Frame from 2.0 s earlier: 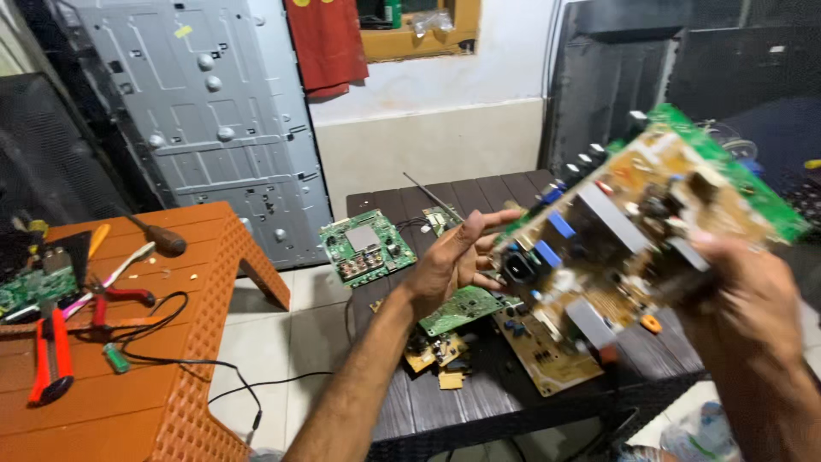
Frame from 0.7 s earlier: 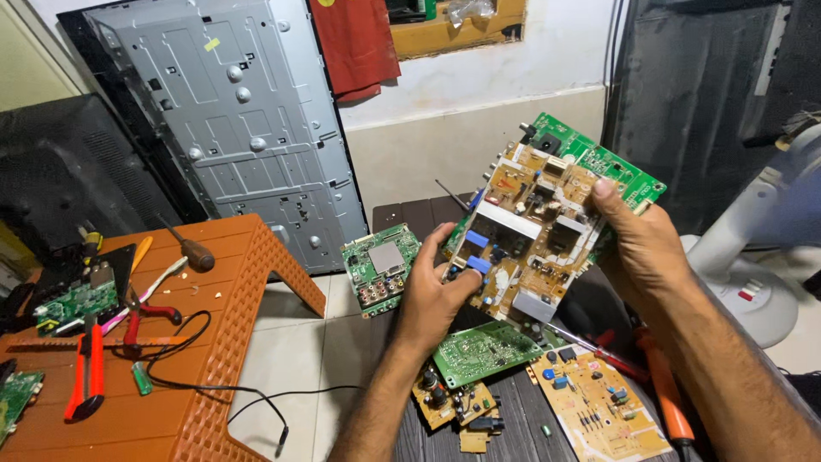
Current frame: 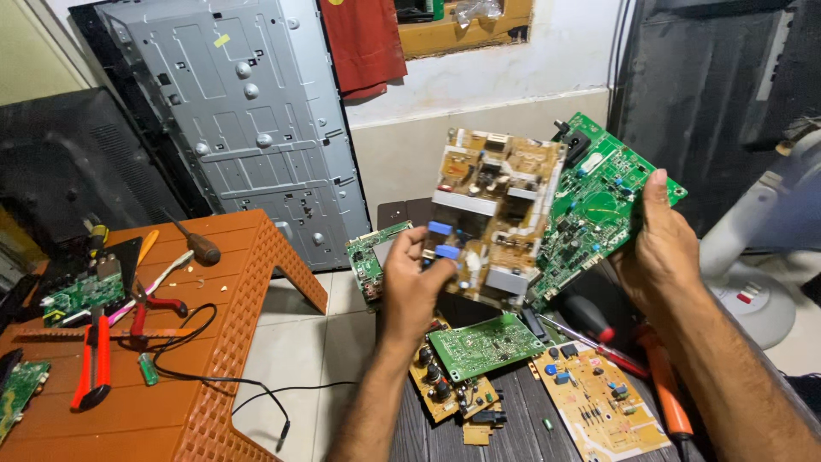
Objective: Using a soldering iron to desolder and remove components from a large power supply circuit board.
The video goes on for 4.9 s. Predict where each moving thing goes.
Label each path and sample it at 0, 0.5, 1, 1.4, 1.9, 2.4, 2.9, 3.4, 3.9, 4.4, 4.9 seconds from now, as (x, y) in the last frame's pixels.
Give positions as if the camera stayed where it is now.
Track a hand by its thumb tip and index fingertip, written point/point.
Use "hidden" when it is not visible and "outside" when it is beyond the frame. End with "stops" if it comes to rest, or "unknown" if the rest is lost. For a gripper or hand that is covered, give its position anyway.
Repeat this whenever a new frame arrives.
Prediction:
tan power supply circuit board: (494, 216) (486, 226) (490, 229) (493, 212) (549, 272) (540, 322) (552, 393) (544, 390) (504, 355) (476, 230) (433, 211)
large green main board with ports: (597, 205) (619, 185) (620, 185) (628, 174) (671, 190) (688, 228) (752, 224) (755, 204) (701, 210) (648, 236) (555, 235)
left hand: (457, 260)/(439, 234) (442, 265)/(431, 232) (439, 266)/(424, 225) (444, 257)/(405, 197) (459, 314)/(468, 286) (450, 369)/(484, 370) outside outside (418, 420)/(395, 417) (388, 331)/(314, 288) (386, 264)/(341, 210)
right hand: (660, 174)/(621, 181) (703, 168)/(670, 161) (699, 169)/(657, 157) (651, 182)/(667, 196) (732, 212)/(731, 217) (760, 256)/(745, 248) outside outside (804, 246)/(773, 218) (721, 209)/(730, 242) (601, 158)/(608, 183)

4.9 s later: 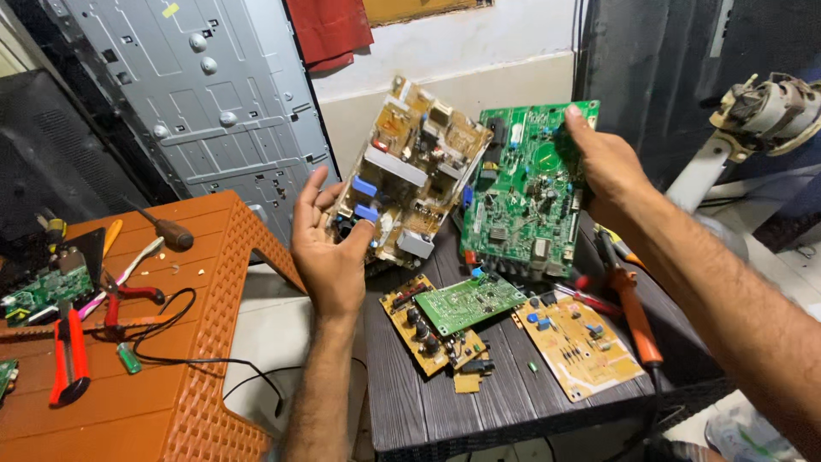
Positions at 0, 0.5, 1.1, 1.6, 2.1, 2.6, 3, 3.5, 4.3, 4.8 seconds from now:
tan power supply circuit board: (410, 173) (412, 200) (418, 214) (421, 216) (428, 225) stops
large green main board with ports: (529, 190) (525, 202) (518, 214) stops
small red and blue capacitor cluster: (473, 263) (473, 263) (473, 263) (467, 277) (528, 229) (486, 276) (496, 276) (458, 256) (427, 252) (422, 252)
left hand: (368, 222)/(319, 171) (371, 225)/(337, 174) (377, 229)/(358, 191) (376, 236)/(368, 203) (447, 274)/(439, 236) (504, 310)/(485, 275) (490, 278)/(493, 282) (450, 260)/(462, 256) (420, 248)/(432, 260) (416, 250)/(424, 263)
right hand: (569, 108)/(577, 135) (541, 135)/(559, 161) (527, 192)/(528, 177) (478, 291)/(480, 281) (553, 238)/(545, 261) (502, 306)/(494, 294) (492, 329)/(488, 300) (538, 354)/(527, 341) (536, 354)/(525, 344) (532, 354)/(520, 344)

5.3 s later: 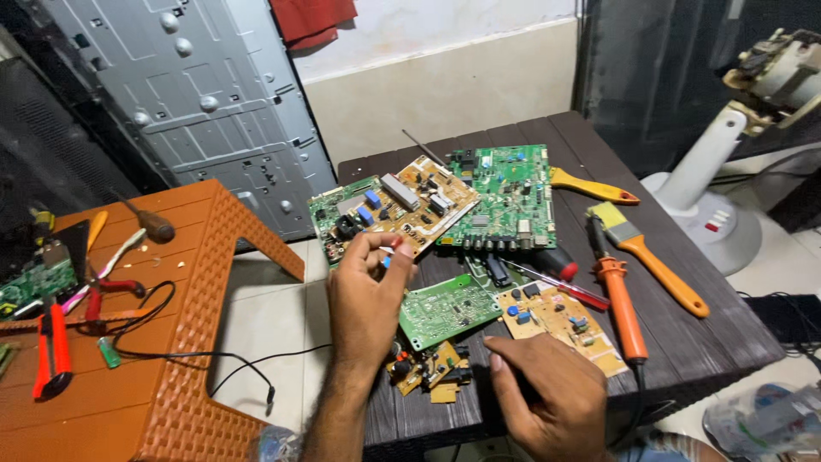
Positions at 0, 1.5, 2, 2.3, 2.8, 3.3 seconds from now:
orange soldering iron: (614, 285) hidden (603, 330) (588, 329) stops
small red and blue capacitor cluster: (393, 250) (359, 247) (353, 248) (356, 242) (390, 153) (390, 114)
left hand: (407, 245)/(404, 244) (359, 248)/(367, 239) (352, 252)/(364, 248) (357, 247)/(367, 244) (386, 154)/(391, 156) (385, 112)/(392, 119)
right hand: (497, 353)/(486, 347) (658, 354)/(668, 321) (589, 368)/(617, 338) (578, 368)/(600, 338) stops

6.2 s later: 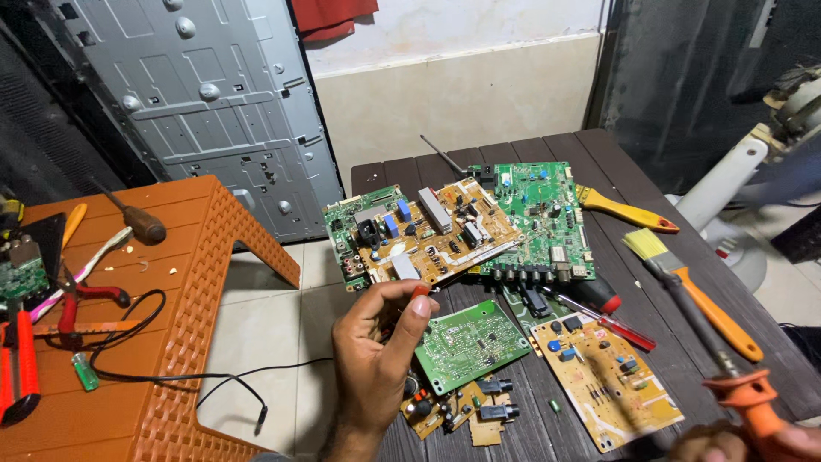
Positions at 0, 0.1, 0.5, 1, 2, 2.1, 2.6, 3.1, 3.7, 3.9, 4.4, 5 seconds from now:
orange soldering iron: hidden (696, 392) (573, 379) (548, 379) (531, 377) (529, 380) (523, 383) (520, 382) (517, 385) (518, 384) (515, 386) (508, 388)
small red and blue capacitor cluster: (422, 291) (419, 294) (406, 290) (413, 294) (406, 289) (407, 289) (403, 292) stops
left hand: (425, 299)/(429, 292) (423, 299)/(427, 293) (407, 296)/(415, 291) (416, 302)/(415, 285) (404, 295)/(404, 289) (403, 296)/(404, 289) (399, 299)/(402, 292) (400, 300)/(402, 292) (398, 304)/(401, 295) stops

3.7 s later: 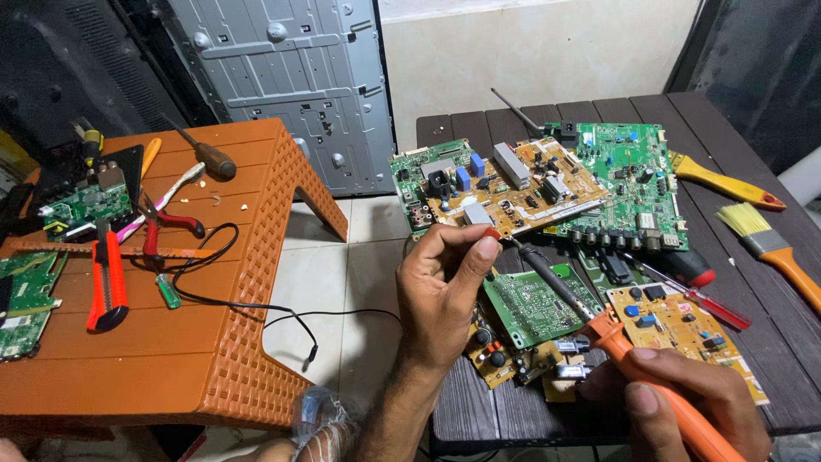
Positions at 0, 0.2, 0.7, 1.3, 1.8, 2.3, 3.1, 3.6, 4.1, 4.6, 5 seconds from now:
orange soldering iron: (609, 335) (609, 335) (607, 336) (600, 337) (606, 344) (587, 347) (640, 321) (658, 322) (669, 324) stops
small red and blue capacitor cluster: (494, 235) (493, 235) (493, 236) (494, 236) (496, 237) (492, 235) (473, 229) (462, 239) (465, 294) (497, 328) (488, 341)
left hand: (490, 242)/(489, 236) (490, 245)/(488, 236) (490, 244)/(489, 236) (490, 245)/(489, 236) (493, 244)/(491, 239) (488, 243)/(489, 236) (471, 239)/(468, 226) (462, 257)/(451, 241) (456, 303)/(452, 289) (480, 342)/(481, 334) (470, 353)/(464, 339)
right hand: (634, 389)/(640, 359) (630, 388)/(640, 360) (627, 389)/(637, 360) (610, 393)/(623, 362) (619, 399)/(633, 364) (595, 392)/(594, 360) (634, 373)/(648, 340) (652, 373)/(665, 334) (664, 373)/(676, 334) stops

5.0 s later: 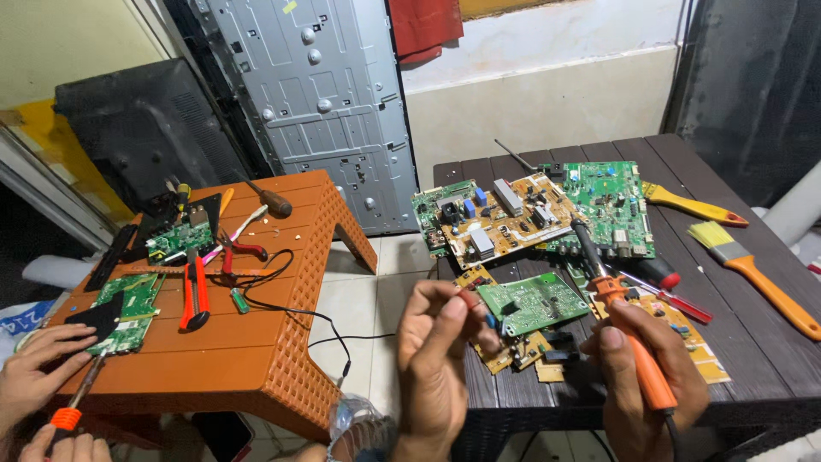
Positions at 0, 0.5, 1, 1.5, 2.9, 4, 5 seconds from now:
tan power supply circuit board: (511, 218) (511, 218) (511, 218) (511, 218) (521, 198) (531, 177) (538, 182)
orange soldering iron: (611, 296) (618, 299) (631, 301) (631, 299) (654, 296) (663, 297) (681, 298)
small red and blue capacitor cluster: (477, 307) (612, 371) (464, 348) (521, 381) (514, 374) stops
left hand: (461, 307)/(459, 301) (611, 363)/(590, 346) (461, 338)/(461, 329) (517, 377)/(507, 369) (504, 226)/(499, 223) (506, 189)/(506, 185) (517, 198)/(515, 190)
right hand: (609, 332)/(618, 306) (614, 336)/(620, 306) (626, 335)/(636, 308) (630, 335)/(639, 311) (653, 343)/(668, 313) (660, 346)/(672, 315) (677, 351)/(690, 318)

